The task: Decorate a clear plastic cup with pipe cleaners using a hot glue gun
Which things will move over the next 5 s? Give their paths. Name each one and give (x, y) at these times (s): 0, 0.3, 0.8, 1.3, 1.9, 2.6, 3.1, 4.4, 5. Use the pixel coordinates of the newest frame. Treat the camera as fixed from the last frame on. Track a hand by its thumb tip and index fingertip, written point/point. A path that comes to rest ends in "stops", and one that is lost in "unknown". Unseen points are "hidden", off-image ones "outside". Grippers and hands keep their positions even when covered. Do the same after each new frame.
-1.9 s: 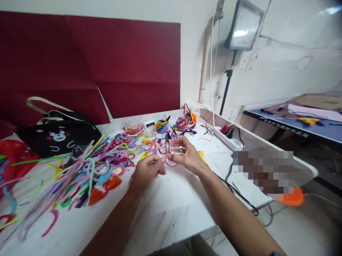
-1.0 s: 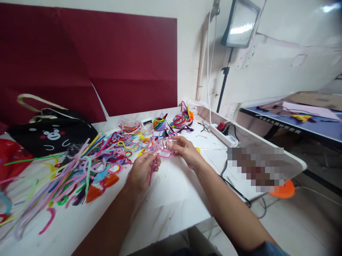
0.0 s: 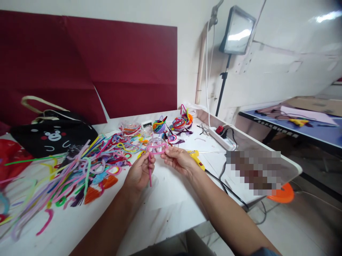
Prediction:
left hand: (149, 154)/(149, 155) (149, 154)/(149, 156) (151, 156)/(151, 157) stops
right hand: (163, 151)/(166, 150) (162, 151)/(166, 150) (163, 152)/(166, 151) (165, 152)/(168, 151) (165, 153)/(167, 151) (164, 153)/(167, 152) (165, 153)/(168, 151) (164, 150)/(169, 148) (164, 150)/(170, 141)

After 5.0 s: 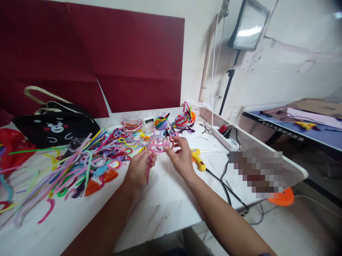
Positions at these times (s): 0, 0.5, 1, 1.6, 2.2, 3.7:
clear plastic cup with pink pipe cleaner: (160, 144) (159, 148) (159, 149) (159, 151) (160, 147) (131, 130)
left hand: (154, 153)/(154, 155) (158, 154)/(158, 156) (158, 154)/(158, 155) (158, 155)/(159, 156) (153, 154)/(153, 154) (127, 142)/(127, 140)
right hand: (166, 147)/(171, 138) (160, 153)/(157, 147) (160, 154)/(157, 149) (160, 155)/(156, 150) (170, 146)/(166, 141) (170, 164)/(166, 164)

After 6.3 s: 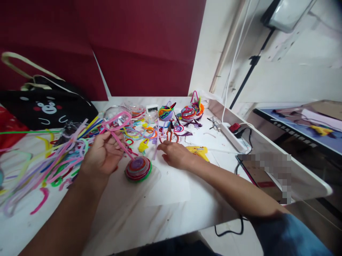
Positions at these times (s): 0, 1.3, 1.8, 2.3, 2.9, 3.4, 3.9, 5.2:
clear plastic cup with pink pipe cleaner: (117, 119) (123, 123) (127, 124) (144, 133) (171, 146) (164, 142) (157, 139) (177, 158)
yellow hot glue gun: (200, 151) (193, 151) (188, 154) (193, 150) (194, 158) stops
left hand: (112, 134)/(116, 132) (118, 136)/(121, 135) (121, 139)/(124, 136) (136, 142)/(136, 144) (163, 158)/(162, 158) unknown
right hand: (164, 156)/(157, 152) (199, 160)/(198, 152) (194, 165)/(192, 155) (198, 161)/(197, 150) (197, 171)/(195, 168) (174, 221)/(170, 212) (172, 215)/(165, 207) (175, 170)/(174, 165)

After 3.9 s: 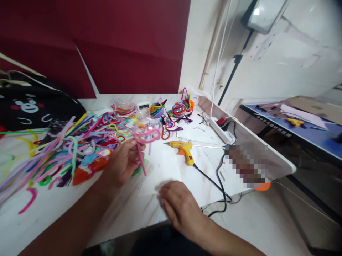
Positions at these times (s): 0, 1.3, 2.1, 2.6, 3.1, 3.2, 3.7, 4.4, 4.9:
clear plastic cup with pink pipe cleaner: (146, 132) (166, 149) (166, 150) (157, 140) (152, 138) (153, 139) (159, 143) (163, 149) (165, 152)
orange-handled scissors: (163, 130) (163, 130) (163, 130) (167, 118) (168, 125) (168, 126) (191, 126) (185, 167) (181, 161)
left hand: (141, 144)/(141, 145) (158, 154)/(159, 157) (158, 154)/(157, 157) (149, 149)/(147, 153) (145, 148)/(143, 151) (145, 148)/(143, 150) (150, 151)/(150, 154) (156, 155)/(155, 159) (158, 156)/(158, 159)
right hand: (163, 200)/(157, 194) (164, 159)/(163, 156) (159, 160)/(160, 155) (160, 131)/(161, 129) unknown

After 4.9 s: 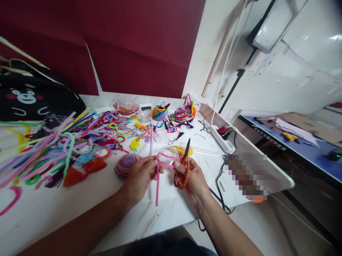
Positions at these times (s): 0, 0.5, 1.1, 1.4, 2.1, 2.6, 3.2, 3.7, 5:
left hand: (161, 161)/(160, 164) (161, 163)/(159, 149) (164, 163)/(161, 157) (163, 162)/(162, 159) (163, 163)/(161, 158) (163, 169)/(162, 159) (164, 169)/(164, 159) (163, 168)/(165, 158) (163, 162)/(165, 157)

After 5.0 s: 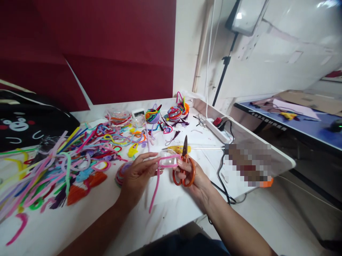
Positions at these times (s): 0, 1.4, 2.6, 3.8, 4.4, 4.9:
clear plastic cup with pink pipe cleaner: (167, 159) (164, 160) (164, 162) (164, 165) (165, 169) (165, 169)
orange-handled scissors: (184, 166) (188, 165) (183, 189) (184, 190) (184, 192) (185, 194)
left hand: (158, 165)/(160, 160) (155, 162)/(150, 153) (156, 164)/(151, 155) (155, 166)/(151, 156) stops
right hand: (177, 161)/(182, 158) (178, 161)/(185, 158) (175, 200)/(176, 199) (173, 203)/(182, 200) (171, 201)/(187, 197) (172, 197)/(186, 197)

